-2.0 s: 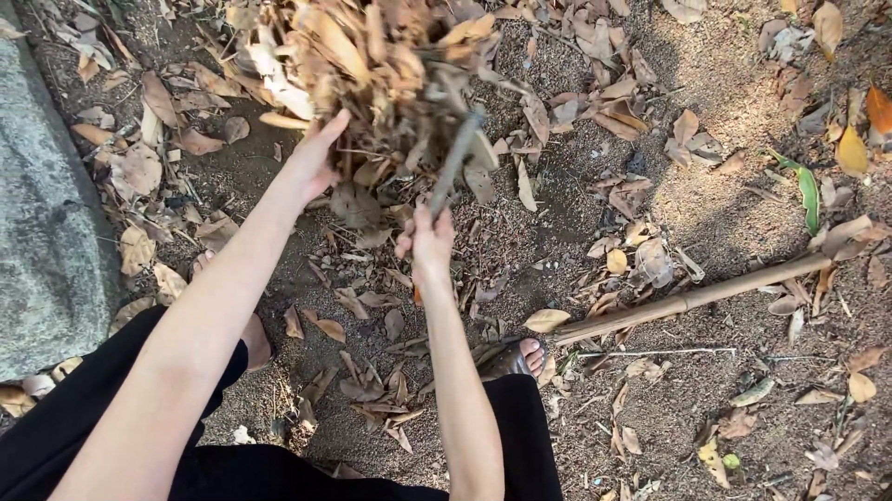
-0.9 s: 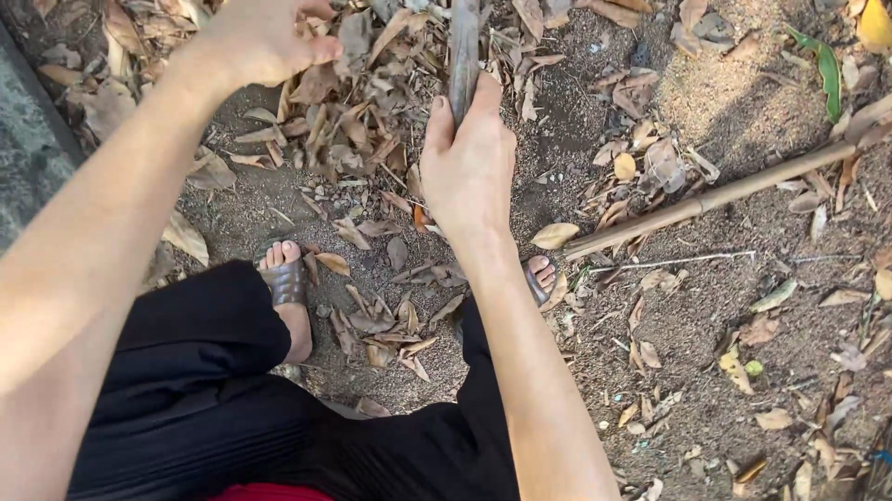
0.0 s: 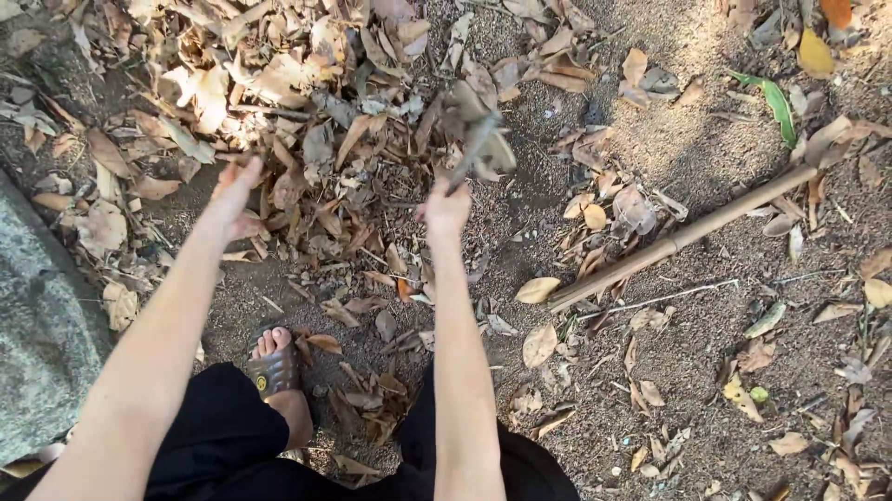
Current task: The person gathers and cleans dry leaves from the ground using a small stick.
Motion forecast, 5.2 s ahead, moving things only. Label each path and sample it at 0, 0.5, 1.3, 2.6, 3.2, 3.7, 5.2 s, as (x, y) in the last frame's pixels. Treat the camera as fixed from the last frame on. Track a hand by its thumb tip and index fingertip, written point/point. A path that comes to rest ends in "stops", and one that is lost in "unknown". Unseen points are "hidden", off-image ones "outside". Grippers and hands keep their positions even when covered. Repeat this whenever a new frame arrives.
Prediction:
small wooden hand rake: (474, 143) (391, 130) (402, 159) (433, 103) (403, 97) (476, 171) (143, 104)
pile of dry leaves: (328, 118) (338, 91) (337, 106) (316, 104) (331, 116) (375, 166) (311, 152)
left hand: (262, 157)/(232, 157) (310, 174)/(316, 127) (347, 163)/(319, 148) (248, 125)/(211, 123) (309, 178)/(298, 123) (343, 260)/(284, 196) (187, 129)/(198, 129)
right hand: (443, 180)/(442, 181) (379, 191)/(382, 179) (388, 213)/(391, 209) (405, 144)/(419, 129) (417, 173)/(422, 145) (456, 195)/(457, 198) (387, 239)/(386, 225)

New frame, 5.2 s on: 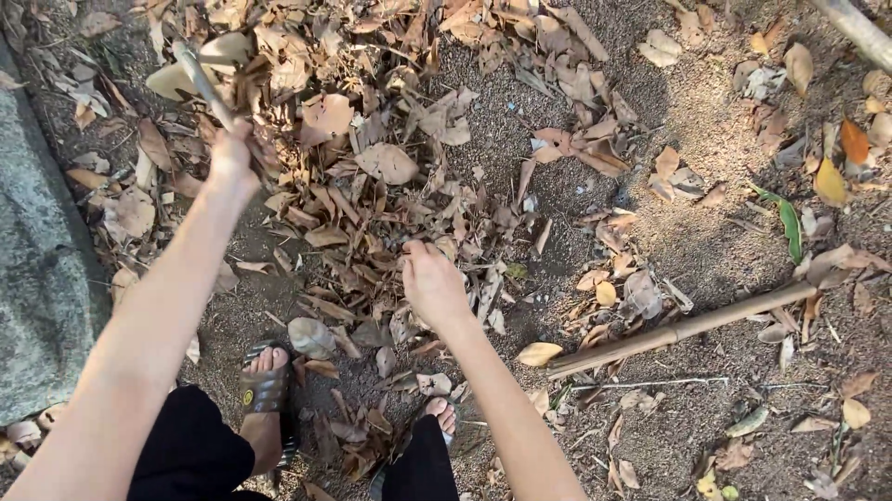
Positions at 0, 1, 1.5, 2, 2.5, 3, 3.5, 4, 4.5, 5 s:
small wooden hand rake: (208, 90) (259, 53) (348, 160) (326, 69) (380, 91) (413, 166) (453, 123) (466, 211) (576, 231) (456, 193)
pile of dry leaves: (355, 167) (376, 171) (398, 180) (397, 193) (406, 173) (400, 211) (404, 192) (387, 205) (395, 212) (389, 175)
left hand: (242, 121)/(252, 123) (259, 87)/(292, 96) (351, 219)/(354, 224) (338, 134)/(330, 116) (371, 139)/(373, 125) (382, 246)/(384, 212) (438, 177)/(442, 155) (423, 302)/(423, 262) (274, 147)/(232, 135) (350, 173)/(339, 152)
right hand: (409, 262)/(410, 248) (459, 264)/(460, 255) (461, 268)/(462, 256) (460, 275)/(462, 256) (467, 274)/(466, 263) (476, 278)/(478, 266) (483, 285)/(486, 284) (425, 274)/(425, 273) (558, 255)/(547, 261) (439, 225)/(424, 234)

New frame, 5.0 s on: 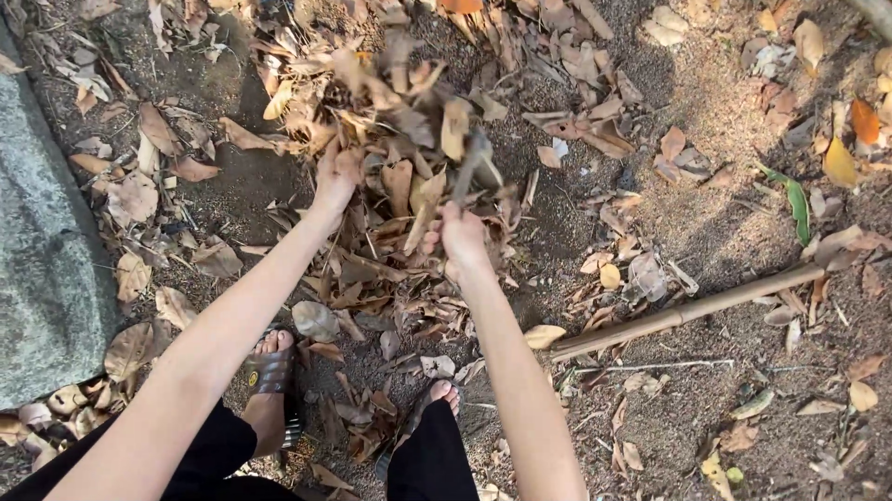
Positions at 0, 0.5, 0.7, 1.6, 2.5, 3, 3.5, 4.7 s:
small wooden hand rake: (468, 170) (482, 129) (517, 140) (464, 155) (485, 271) (459, 165) (484, 265) (527, 208)
pile of dry leaves: (397, 153) (401, 140) (411, 158) (428, 157) (413, 191) (400, 132) (396, 158) (398, 159)
left hand: (357, 152)/(345, 130) (376, 104)/(352, 63) (342, 144)/(347, 119) (412, 153)/(400, 145) (401, 235)/(379, 241) (389, 142)/(382, 154) (405, 270)/(352, 233) (307, 151)/(286, 162)
right hand: (451, 203)/(435, 213) (461, 178)/(459, 186) (504, 144)/(513, 138) (429, 194)/(424, 189) (456, 265)/(455, 260) (437, 186)/(422, 178) (449, 252)/(439, 249) (501, 219)/(497, 222)

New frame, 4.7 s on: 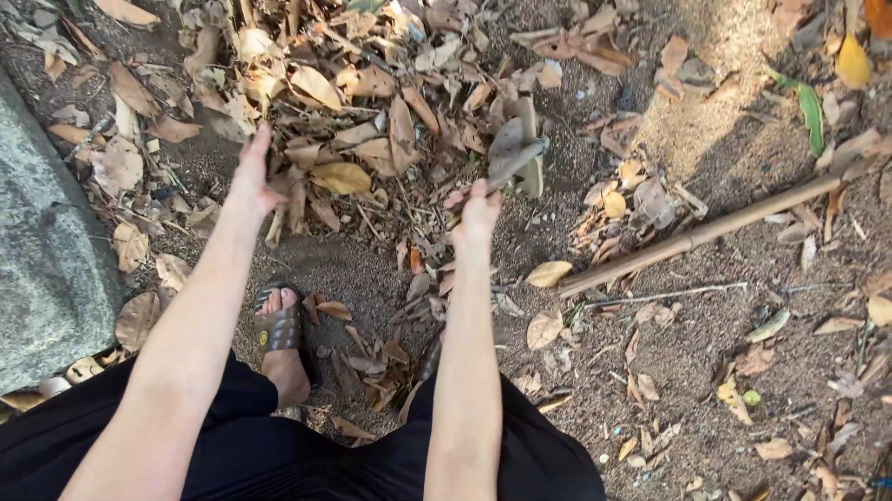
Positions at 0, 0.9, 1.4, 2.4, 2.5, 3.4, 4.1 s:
small wooden hand rake: (510, 166) (378, 95) (521, 110) (463, 103) (488, 90) (467, 165) (428, 118)
pile of dry leaves: (369, 125) (330, 76) (354, 110) (374, 85) (384, 86) (417, 120) (383, 118)
left hand: (269, 124)/(254, 139) (322, 134)/(332, 110) (206, 88)/(214, 102) (328, 119)/(298, 73) (339, 113)/(304, 59) (388, 143)/(358, 128) (333, 73)/(337, 53)
right hand: (484, 179)/(480, 183) (375, 165)/(374, 145) (487, 140)/(503, 131) (470, 166)/(474, 128) (493, 166)/(495, 131) (426, 183)/(440, 178) (399, 167)/(453, 131)

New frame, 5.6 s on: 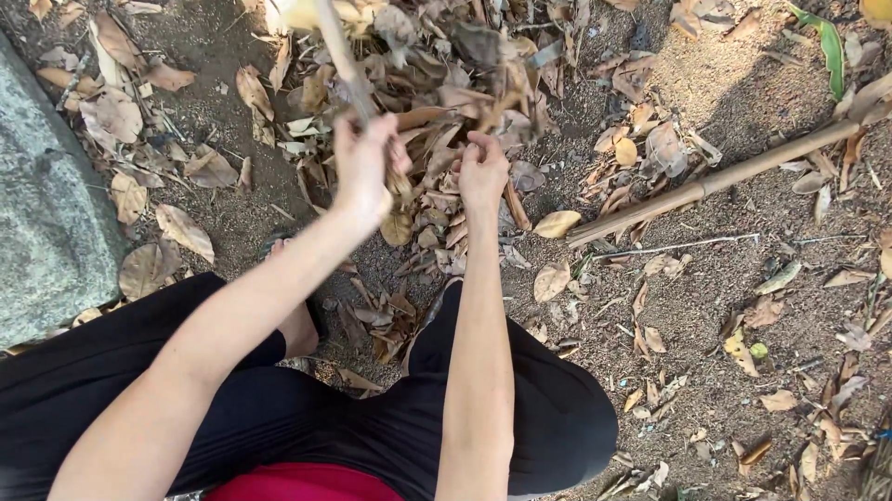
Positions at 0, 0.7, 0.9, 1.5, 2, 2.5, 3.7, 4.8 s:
small wooden hand rake: (346, 67) outside outside (342, 18) outside (418, 64) (502, 132) (538, 194)
pile of dry leaves: (425, 97) (405, 87) (415, 72) (429, 114) (412, 112) (397, 113) (418, 98) (387, 84)
left hand: (393, 118)/(377, 107) (281, 8)/outside (354, 52)/(350, 38) (363, 67)/(353, 38) outside (413, 140)/(403, 107) (382, 165)/(310, 85) (420, 219)/(453, 208)
right hand: (473, 148)/(469, 136) (477, 171)/(474, 161) (474, 166)/(470, 157) (470, 158)/(467, 145) (493, 175)/(488, 160) (490, 176)/(490, 160) (481, 152)/(469, 156) (516, 187)/(507, 186)

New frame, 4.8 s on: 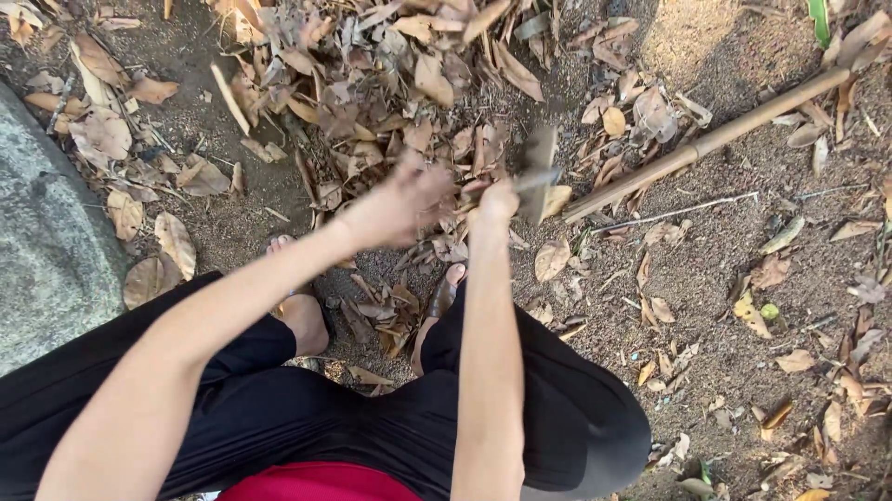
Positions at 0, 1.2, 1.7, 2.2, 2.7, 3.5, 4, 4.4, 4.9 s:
small wooden hand rake: (531, 181) (458, 192) (417, 78) (491, 177) (405, 83) (411, 107) (554, 107) (540, 93) (412, 52)
pile of dry leaves: (376, 77) (376, 77) (351, 44) (344, 80) (339, 29) (347, 45) (359, 57) (353, 39) (342, 30)
left hand: (413, 216)/(445, 202) (409, 215)/(419, 201) (325, 96)/(345, 86) (252, 87)/(219, 105) (327, 61)/(298, 62) (373, 114)/(366, 106) (195, 37)/(185, 50) (191, 36)/(216, 77) (294, 39)/(282, 45)
right hand: (508, 176)/(499, 175) (443, 185)/(422, 180) (426, 92)/(392, 92) (466, 174)/(455, 172) (402, 101)/(373, 99) (399, 130)/(378, 124) (539, 121)/(517, 114) (535, 103)/(514, 108) (408, 94)/(389, 103)

